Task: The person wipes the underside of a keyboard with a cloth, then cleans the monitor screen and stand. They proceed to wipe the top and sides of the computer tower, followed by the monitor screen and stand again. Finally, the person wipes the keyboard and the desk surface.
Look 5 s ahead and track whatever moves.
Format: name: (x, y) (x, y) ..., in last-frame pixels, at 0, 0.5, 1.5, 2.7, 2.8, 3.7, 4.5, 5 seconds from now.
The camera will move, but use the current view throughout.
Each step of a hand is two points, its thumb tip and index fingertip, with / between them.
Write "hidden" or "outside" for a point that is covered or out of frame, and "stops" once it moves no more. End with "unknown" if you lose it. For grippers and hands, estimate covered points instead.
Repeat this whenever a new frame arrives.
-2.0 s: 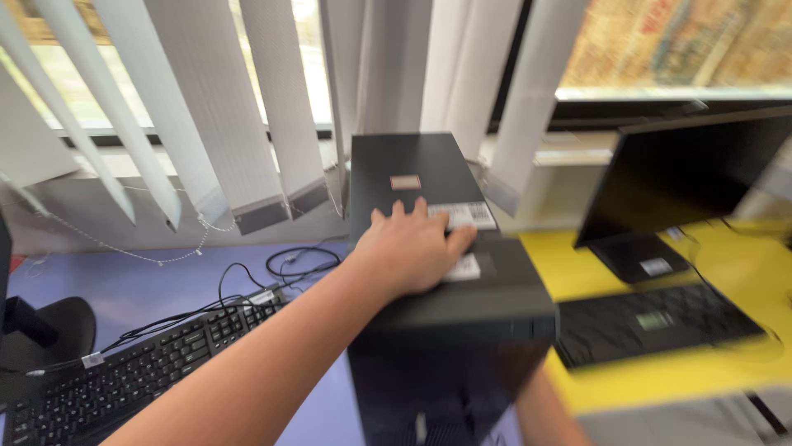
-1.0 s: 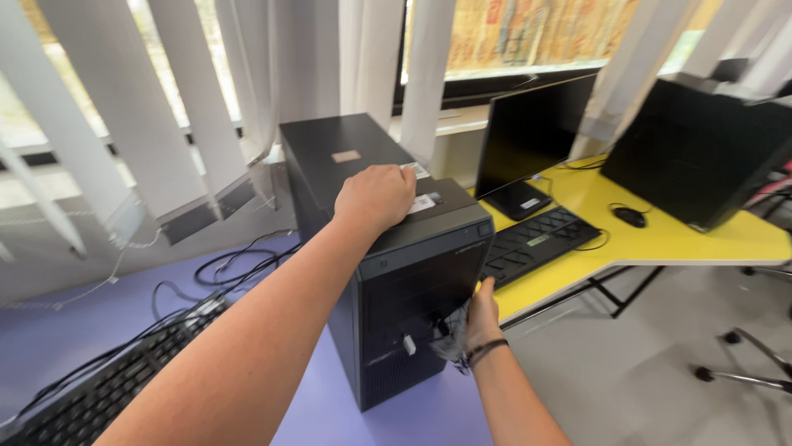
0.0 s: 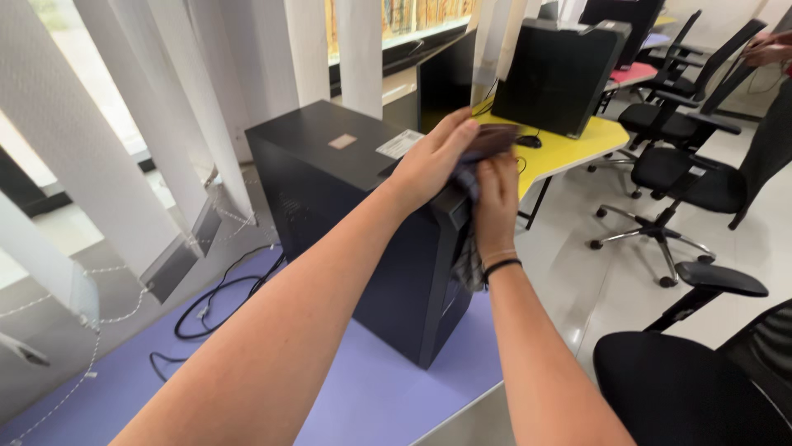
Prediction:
grey plaid cloth: (475, 186) (461, 241) (449, 249) (374, 247) (391, 301) (376, 335) (351, 327) (297, 173)
left hand: (470, 122)/(469, 110) (478, 137)/(473, 121) (416, 203)/(381, 182) (375, 241)/(350, 220) (388, 289)/(363, 269) (373, 316)/(356, 308) (343, 298)/(331, 292) (304, 170)/(286, 154)
right hand: (484, 161)/(481, 147) (487, 215)/(491, 194) (414, 156)/(393, 149) (426, 159)/(431, 159) (425, 158)/(431, 159) (398, 169)/(400, 151) (401, 178)/(399, 159) (393, 186)/(393, 152)

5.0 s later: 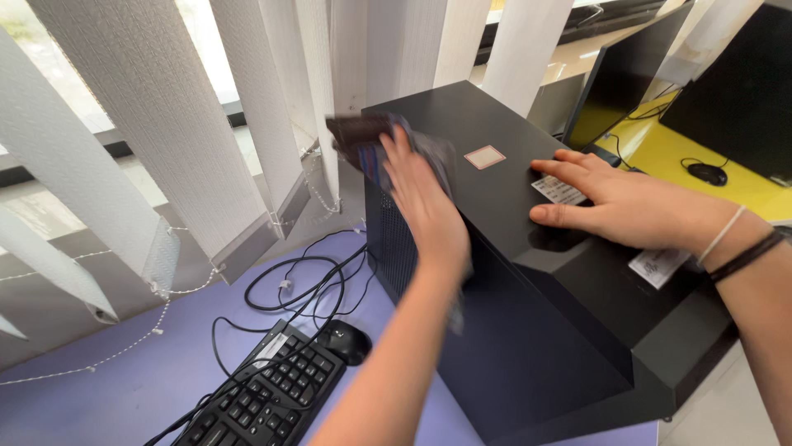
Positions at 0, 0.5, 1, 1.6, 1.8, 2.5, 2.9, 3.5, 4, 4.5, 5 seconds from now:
grey plaid cloth: (406, 167) (399, 316) (410, 197) (438, 411) outside outside outside outside outside outside outside
left hand: (417, 167)/(398, 137) (379, 276)/(387, 268) (442, 163)/(393, 152) (358, 321)/(388, 302) (268, 375)/(317, 356) outside outside outside (13, 381)/outside outside outside
right hand: (535, 218)/(539, 162) (535, 223)/(540, 172) (551, 208)/(549, 163) outside/(345, 354) outside outside/(201, 429) outside outside outside outside outside

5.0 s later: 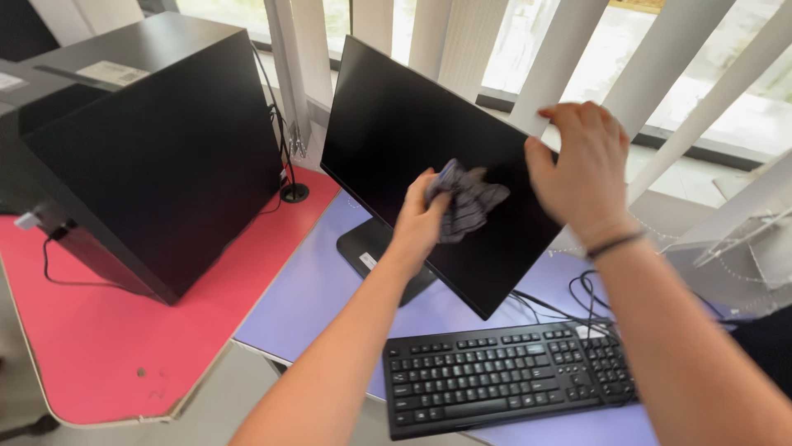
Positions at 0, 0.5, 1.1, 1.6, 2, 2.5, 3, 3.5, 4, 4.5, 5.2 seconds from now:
grey plaid cloth: (463, 201) (479, 242) (513, 202) (472, 275) (521, 181) (476, 245) (442, 248) (508, 133) (397, 246) (446, 157) (437, 115)
black flat-screen monitor: (433, 173) (445, 167) (451, 165) (455, 170) (451, 169) (452, 169) (462, 172) (455, 173) (455, 170) (450, 183) (453, 181)
left hand: (447, 194)/(449, 181) (508, 175)/(473, 154) (530, 145)/(492, 128) (437, 254)/(422, 259) (536, 133)/(502, 118) (483, 230)/(458, 217) (448, 238)/(420, 233) (537, 92)/(517, 65) (403, 236)/(393, 239) (470, 115)/(457, 91) (468, 84)/(445, 58)
right hand: (529, 145)/(544, 116) (536, 153)/(519, 130) (543, 149)/(524, 134) (541, 146)/(520, 129) (558, 143)/(533, 141) (543, 144)/(519, 139) (554, 142)/(525, 141) (554, 146)/(531, 152) (538, 138)/(512, 139) (524, 133)/(502, 133) (501, 130)/(496, 134)

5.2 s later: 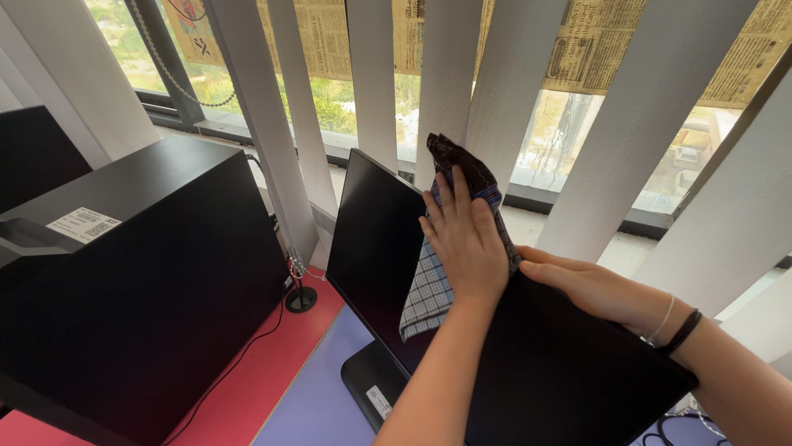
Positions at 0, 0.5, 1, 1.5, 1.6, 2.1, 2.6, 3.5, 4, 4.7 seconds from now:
grey plaid cloth: (445, 242) (378, 322) (393, 229) (365, 301) (375, 320) outside outside (360, 312) (342, 280) (404, 409)
left hand: (480, 206)/(451, 176) (378, 299)/(359, 296) (416, 202)/(395, 178) (370, 298)/(353, 287) (384, 316)/(364, 302) (488, 440)/(447, 410) outside (372, 292)/(353, 286) (343, 255)/(333, 257) (454, 373)/(424, 362)
right hand: (527, 262)/(521, 254) (529, 265)/(503, 255) (523, 264)/(500, 258) (517, 265)/(490, 256) (517, 264)/(490, 253) (520, 260)/(489, 249) (519, 259)/(491, 248) (526, 265)/(501, 257) (532, 273)/(510, 263) (541, 273)/(538, 253)

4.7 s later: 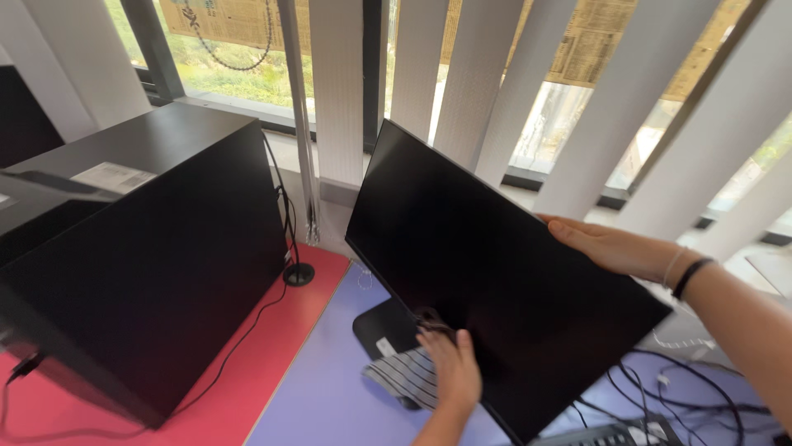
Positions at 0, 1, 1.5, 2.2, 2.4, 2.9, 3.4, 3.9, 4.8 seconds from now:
grey plaid cloth: (415, 365) (482, 415) (523, 371) (670, 308) (676, 309) (625, 356) (620, 272) (615, 262) (545, 215)
black flat-screen monitor: (483, 279) (469, 276) (449, 270) (463, 272) (472, 279) (478, 286) (466, 291) (489, 282) (472, 271)
left hand: (461, 330)/(429, 325) (402, 344)/(412, 330) (385, 266)/(375, 262) (612, 224)/(519, 211) (598, 237)/(504, 207) (554, 230)/(471, 214) (524, 219)/(452, 216) (559, 216)/(507, 187) (512, 206)/(513, 210)
right hand: (552, 230)/(542, 218) (496, 404)/(501, 376) (559, 365)/(589, 352) (709, 276)/(669, 263) (712, 284)/(674, 269) (650, 340)/(610, 330) (678, 251)/(628, 266) (636, 253)/(609, 281) (618, 231)/(607, 233)

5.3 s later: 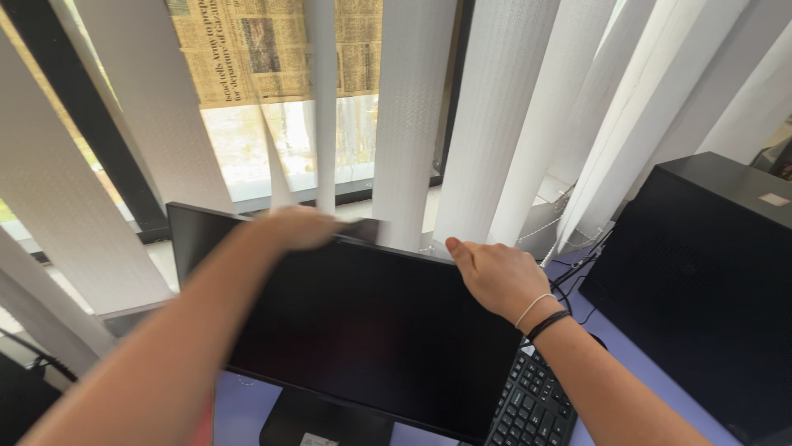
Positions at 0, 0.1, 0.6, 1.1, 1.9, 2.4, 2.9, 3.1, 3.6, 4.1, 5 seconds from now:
grey plaid cloth: (356, 230) (414, 242) (307, 273) outside (309, 429) (237, 412) (301, 434) (337, 426) outside (354, 416) (495, 400)
black flat-screen monitor: (353, 328) (350, 326) (348, 328) (350, 325) (343, 320) (345, 316) (338, 319) (328, 314) (315, 314) (305, 292) (308, 280)
left hand: (343, 221)/(336, 228) (395, 234)/(386, 241) (298, 308)/(304, 277) outside outside/(322, 419) (261, 432)/(258, 414) (368, 421)/(340, 399) (389, 412)/(377, 388) outside outside/(373, 426) outside
right hand: (451, 244)/(456, 257) (453, 240)/(457, 262) (450, 238)/(442, 249) (431, 252)/(436, 266) (434, 255)/(439, 266) (433, 259)/(452, 262) (424, 259)/(449, 286) (420, 255)/(438, 267) (423, 299)/(420, 253) (419, 246)/(405, 207) (515, 433)/(516, 395)

